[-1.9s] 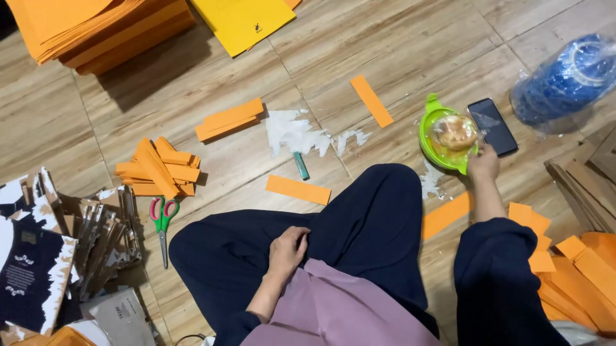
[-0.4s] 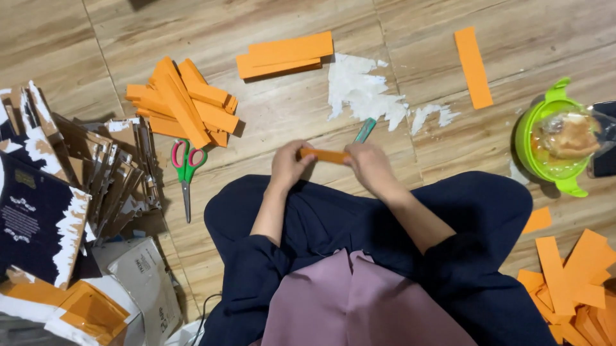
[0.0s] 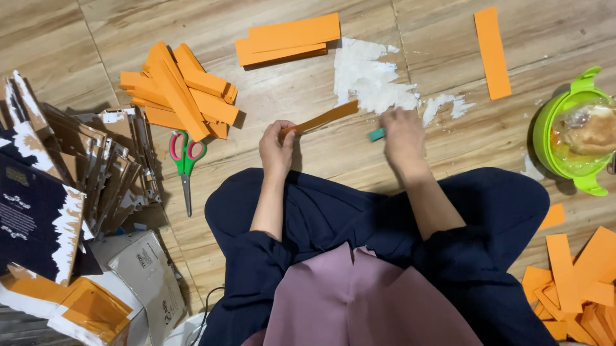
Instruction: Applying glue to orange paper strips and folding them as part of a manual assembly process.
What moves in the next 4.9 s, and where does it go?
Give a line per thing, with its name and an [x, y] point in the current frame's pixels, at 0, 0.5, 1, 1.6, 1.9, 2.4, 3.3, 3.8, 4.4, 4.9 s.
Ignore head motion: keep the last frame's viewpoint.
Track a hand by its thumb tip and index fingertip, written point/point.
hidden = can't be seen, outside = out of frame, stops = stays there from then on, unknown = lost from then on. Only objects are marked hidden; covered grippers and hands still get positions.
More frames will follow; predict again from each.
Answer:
small teal stick tool: [385, 133] [417, 129] stops
orange paper strip: [322, 118] [331, 127] [329, 122] [329, 135] [329, 137] [329, 134] [334, 128] [332, 127] [327, 127] [326, 125]
left hand: [294, 132]/[296, 128] [303, 136]/[304, 134] [299, 136]/[301, 128] [306, 143]/[308, 134] [309, 133]/[307, 129] [312, 141]/[312, 139] [311, 143]/[311, 145] [306, 142]/[306, 142] [326, 153]/[306, 115] [349, 168]/[337, 127]
right hand: [392, 134]/[384, 127] [360, 126]/[362, 123] [354, 128]/[363, 92] [336, 135]/[335, 133] [346, 129]/[344, 132] [339, 130]/[343, 130] [337, 135]/[341, 135] [337, 131]/[340, 132] [331, 135]/[332, 132] [349, 130]/[352, 127]

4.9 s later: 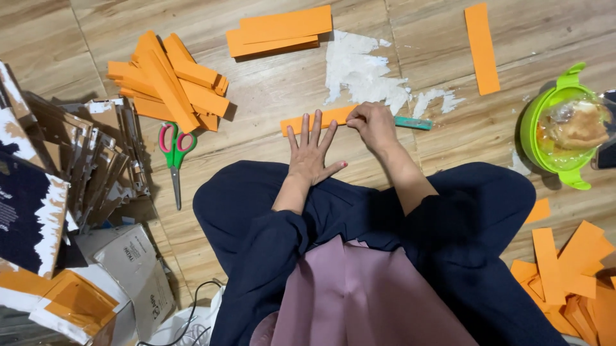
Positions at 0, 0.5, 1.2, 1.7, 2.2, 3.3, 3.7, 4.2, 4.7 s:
small teal stick tool: [412, 123] [412, 123] [412, 123] [412, 123] [412, 123] [412, 123] [345, 128] [320, 117] [308, 75]
orange paper strip: [324, 118] [324, 118] [323, 117] [324, 117] [327, 117] [311, 110] stops
right hand: [347, 124]/[350, 121] [355, 120]/[355, 118] [354, 119]/[361, 114] [324, 145]/[338, 117] [331, 151]/[354, 117] [385, 139]/[379, 118] [344, 133]/[343, 118] [324, 121]/[325, 116] [316, 83]/[318, 79]

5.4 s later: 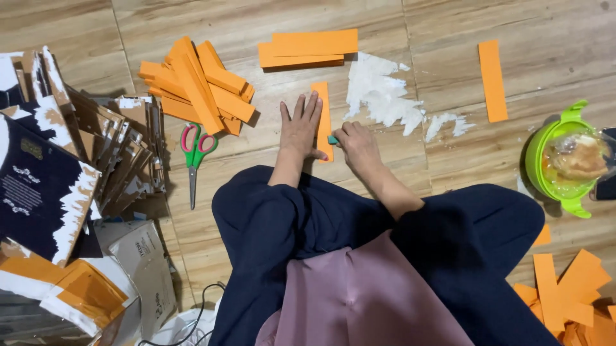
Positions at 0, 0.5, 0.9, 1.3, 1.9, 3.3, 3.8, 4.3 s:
small teal stick tool: [334, 139] [371, 158] [406, 176] [406, 176] [406, 176] [332, 140] [317, 89] [356, 182]
orange paper strip: [323, 121] [322, 124] [335, 122] [334, 128] [347, 128] [319, 120] [321, 121] [325, 130]
left hand: [326, 159]/[320, 101] [341, 149]/[307, 108] [299, 126]/[277, 104] [305, 130]/[301, 122] [300, 139]/[295, 122] [329, 156]/[312, 105] [330, 156]/[311, 105] [335, 163]/[312, 115]
right hand: [333, 143]/[336, 137] [360, 161]/[358, 148] [362, 141]/[372, 124] [359, 130]/[365, 124] [390, 122]/[385, 116] [335, 142]/[337, 138] [324, 93]/[325, 87] [349, 160]/[353, 149]

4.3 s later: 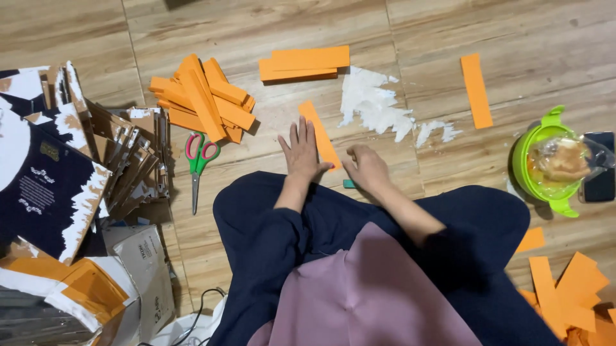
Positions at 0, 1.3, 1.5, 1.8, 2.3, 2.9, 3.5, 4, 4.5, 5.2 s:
small teal stick tool: [351, 184] [402, 130] [405, 130] [410, 130] stops
orange paper strip: [321, 136] [208, 105] stops
orange paper strip: [310, 59] [319, 63] [312, 70] [324, 67] [345, 133] [339, 134] [335, 134] [335, 125] [331, 124] [330, 123]
left hand: [332, 167]/[310, 123] [330, 76]/[324, 56] [347, 83]/[338, 52] [344, 61]/[353, 46] [326, 145]/[303, 105] [319, 143]/[319, 138] [325, 136]/[322, 138] [314, 138]/[310, 140] [308, 136]/[307, 138] [315, 137]/[290, 114]
right hand: [344, 162]/[349, 154] [392, 137]/[408, 120] [381, 131]/[391, 119] [381, 115]/[388, 107] [367, 140]/[369, 134] [340, 149]/[338, 129] [341, 131]/[347, 131] [332, 134]/[338, 134] [332, 129]/[336, 127] [334, 128]/[338, 127]

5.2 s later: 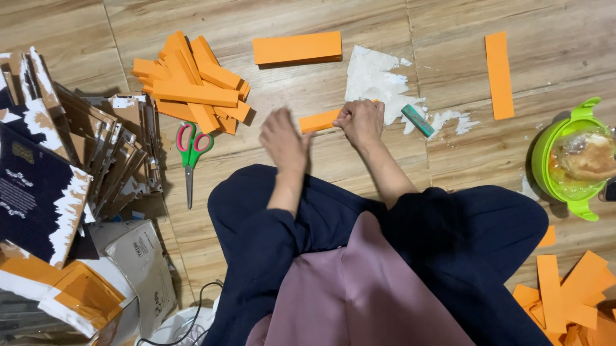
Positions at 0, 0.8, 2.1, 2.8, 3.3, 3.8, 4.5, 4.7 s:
small teal stick tool: [418, 120] [418, 120] [418, 120] [418, 120] [343, 138] [314, 77] [344, 168] [351, 173]
orange paper strip: [332, 118] [336, 116] [332, 122] [320, 123] stops
left hand: [315, 135]/[287, 110] [361, 157]/[350, 119] [312, 136]/[303, 127] [324, 139]/[322, 108] [327, 158]/[320, 103] [327, 157]/[312, 99] [329, 160]/[313, 100] [338, 161]/[305, 110]
right hand: [336, 123]/[341, 122] [372, 115]/[374, 114] [349, 139]/[358, 121] [333, 151]/[335, 152] [344, 142]/[342, 132] [323, 79]/[318, 77] [356, 168]/[345, 163] [344, 158]/[353, 148]

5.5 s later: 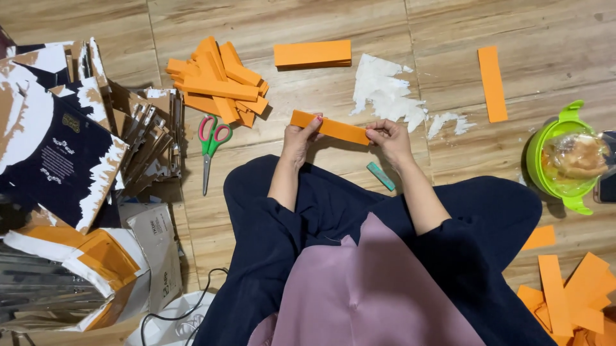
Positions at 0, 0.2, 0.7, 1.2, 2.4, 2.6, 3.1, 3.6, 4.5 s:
orange paper strip: [331, 128] [330, 127] [334, 142] [229, 71] [220, 92] [220, 92] [220, 92] [220, 92] hidden
orange paper strip: [312, 53] [312, 53] [312, 53] [312, 53] [311, 59] [311, 58] [310, 54] [310, 53] [344, 120]
left hand: [319, 119]/[317, 116] [320, 118]/[318, 115] [335, 130]/[332, 128] [219, 74]/[219, 49] [294, 73]/[293, 62] [295, 71]/[293, 64] [293, 66]/[291, 64] [292, 65]/[291, 65] [318, 125]/[294, 98]
right hand: [366, 132]/[368, 127] [362, 132]/[367, 127] [343, 144]/[345, 139] [355, 178]/[359, 158] [399, 121]/[407, 111] [400, 120]/[407, 112] [401, 119]/[408, 112] [402, 117]/[408, 111] [370, 127]/[365, 117]

